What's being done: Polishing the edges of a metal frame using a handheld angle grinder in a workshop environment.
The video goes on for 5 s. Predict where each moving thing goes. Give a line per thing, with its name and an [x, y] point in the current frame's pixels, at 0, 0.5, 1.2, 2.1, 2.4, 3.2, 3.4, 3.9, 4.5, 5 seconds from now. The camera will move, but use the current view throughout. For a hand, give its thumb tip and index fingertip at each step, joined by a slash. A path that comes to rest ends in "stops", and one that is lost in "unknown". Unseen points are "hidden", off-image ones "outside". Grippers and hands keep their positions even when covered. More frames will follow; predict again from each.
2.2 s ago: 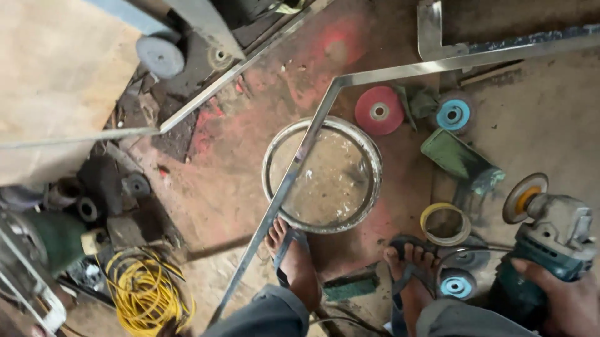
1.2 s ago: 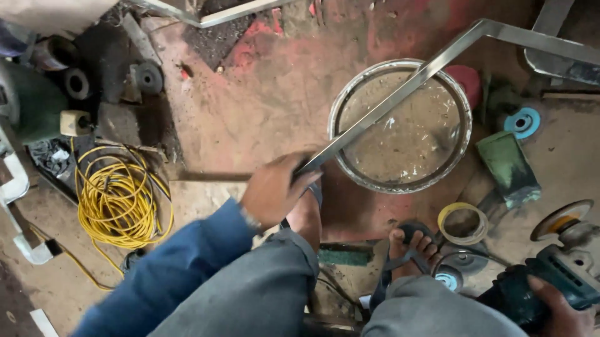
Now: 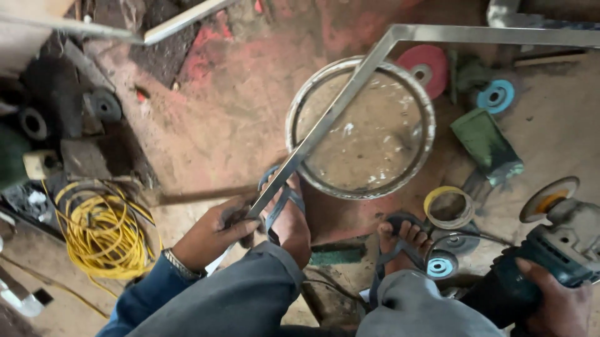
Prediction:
teal angle grinder: [548, 257] [525, 262] [515, 245] [546, 244] [569, 215] [505, 150] [476, 129] [472, 134] [485, 142] outside
angled steel tube frame: [366, 67] [329, 69] [335, 77] [347, 73] [365, 68] stops
left hand: [257, 223]/[264, 194] [238, 208]/[243, 184] [237, 215]/[245, 192] [258, 200]/[263, 190] [264, 192]/[253, 153] [555, 272]/[533, 222] [532, 248]/[508, 200] [501, 250]/[493, 207] [512, 257]/[506, 218] [420, 36]/[402, 78]
right hand: [520, 260]/[541, 247] [500, 263]/[507, 245] [498, 242]/[502, 231] [513, 252]/[525, 225] [522, 229]/[545, 176] [501, 174]/[486, 121] [467, 152]/[458, 113] [456, 173]/[455, 110] [467, 180]/[470, 132] [598, 234]/[552, 191]

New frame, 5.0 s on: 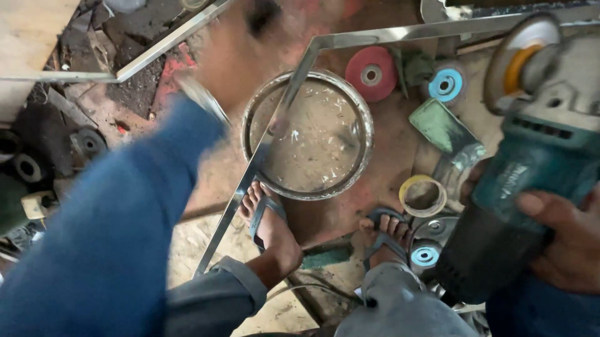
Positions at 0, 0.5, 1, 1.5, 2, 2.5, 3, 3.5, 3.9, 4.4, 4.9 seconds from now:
teal angle grinder: [530, 168] [549, 186] [540, 193] [486, 173] [457, 154] [404, 129] [396, 133] [382, 129] [413, 129] [438, 124] [374, 121]
paint bucket with dirty lid: [307, 135] [296, 153] [280, 177] stops
left hand: [333, 47]/[335, 83] [317, 46]/[333, 70] [270, 73]/[286, 104] [276, 210]/[258, 189] [375, 248]/[367, 224] [447, 219]/[430, 199] [437, 222]/[425, 196] [429, 215]/[410, 184] [442, 222]/[426, 205] [457, 219]/[440, 195] [424, 211]/[410, 188]
right hand: [524, 202]/[490, 167] [552, 210]/[502, 182] [525, 220]/[516, 191] [461, 205]/[472, 172] [428, 182]/[440, 148] [399, 151]/[397, 116] [387, 157]/[387, 121] [375, 152]/[373, 117] [401, 146]/[399, 116] [430, 134]/[422, 111] [367, 144]/[362, 107]

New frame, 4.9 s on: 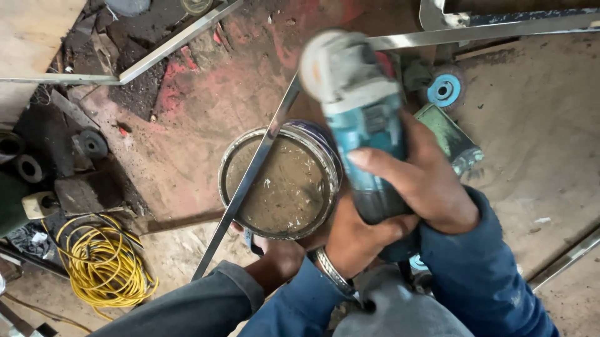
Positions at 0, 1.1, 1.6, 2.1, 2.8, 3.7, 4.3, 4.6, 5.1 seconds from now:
teal angle grinder: [366, 131] [413, 129] [412, 132] [367, 130] [371, 138] [412, 128] [420, 127] [373, 131] [427, 125]
left hand: [415, 218]/[402, 195] [441, 218]/[419, 187] [441, 223]/[421, 200] [418, 214]/[401, 196] [419, 217]/[404, 197] [440, 223]/[422, 206] [449, 223]/[426, 204] [420, 216]/[405, 196] [442, 220]/[424, 194]
right hand: [358, 153]/[355, 117] [401, 148]/[404, 122] [399, 146]/[399, 124] [358, 150]/[357, 118] [362, 161]/[369, 127] [394, 143]/[399, 117] [405, 140]/[404, 120] [361, 156]/[361, 123] [409, 142]/[413, 119]

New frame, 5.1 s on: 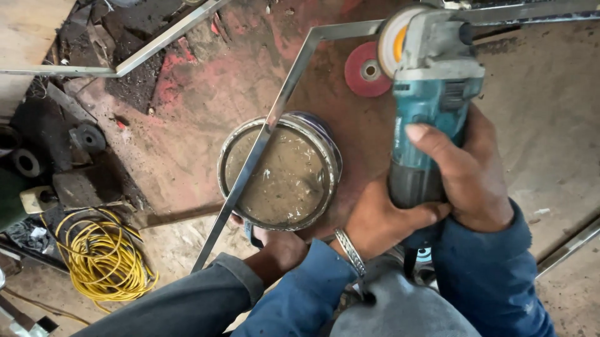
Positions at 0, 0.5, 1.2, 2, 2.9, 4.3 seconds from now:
teal angle grinder: [428, 112] [400, 116] [408, 114] [409, 121] [359, 116] [366, 110]
left hand: [443, 209]/[425, 184] [437, 207]/[419, 188] [438, 207]/[420, 184] [437, 213]/[418, 194] [405, 195]/[390, 165] [409, 195]/[390, 175]
right hand: [411, 130]/[415, 107] [389, 137]/[391, 109] [397, 136]/[402, 112] [395, 142]/[399, 111] [348, 139]/[354, 103] [354, 131]/[357, 101]

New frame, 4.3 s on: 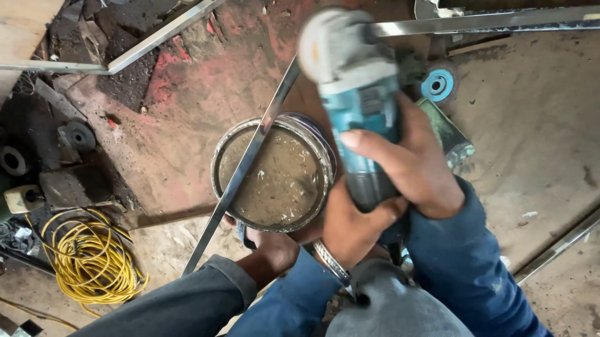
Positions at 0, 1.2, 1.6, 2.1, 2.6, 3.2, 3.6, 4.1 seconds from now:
teal angle grinder: [362, 112] [403, 106] [395, 112] [375, 121] [354, 119] [356, 128] [417, 121] [371, 124]
left hand: [403, 197]/[385, 177] [425, 203]/[404, 185] [426, 207]/[407, 192] [418, 206]/[402, 192] [406, 199]/[390, 182] [398, 201]/[380, 176] [422, 208]/[403, 180] [404, 205]/[383, 177]
right hand: [349, 133]/[353, 103] [384, 121]/[388, 97] [381, 133]/[385, 107] [366, 139]/[367, 111] [345, 141]/[342, 104] [345, 149]/[354, 111] [399, 138]/[409, 117] [359, 146]/[368, 118]

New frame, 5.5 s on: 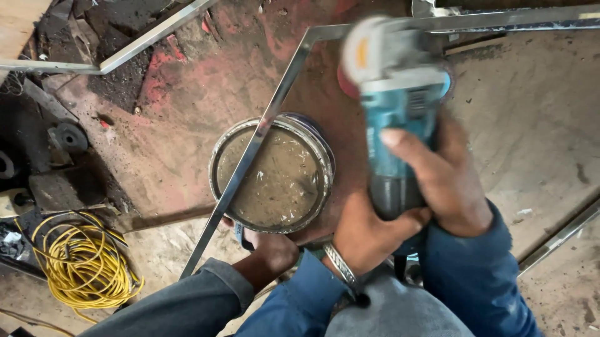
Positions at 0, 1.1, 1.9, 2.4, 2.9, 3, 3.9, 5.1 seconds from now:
teal angle grinder: [400, 117] [371, 113] [405, 115] [370, 113] [386, 116] [362, 119] [425, 109] [356, 123]
left hand: [426, 211]/[404, 188] [410, 202]/[392, 184] [424, 209]/[405, 196] [411, 201]/[386, 179] [418, 207]/[396, 187] [406, 201]/[385, 178] [436, 204]/[409, 183] [395, 200]/[369, 171]
right hand: [387, 133]/[392, 110] [359, 133]/[363, 108] [391, 128]/[395, 108] [360, 133]/[362, 107] [373, 133]/[377, 106] [348, 139]/[349, 107] [415, 120]/[412, 106] [349, 143]/[346, 114]

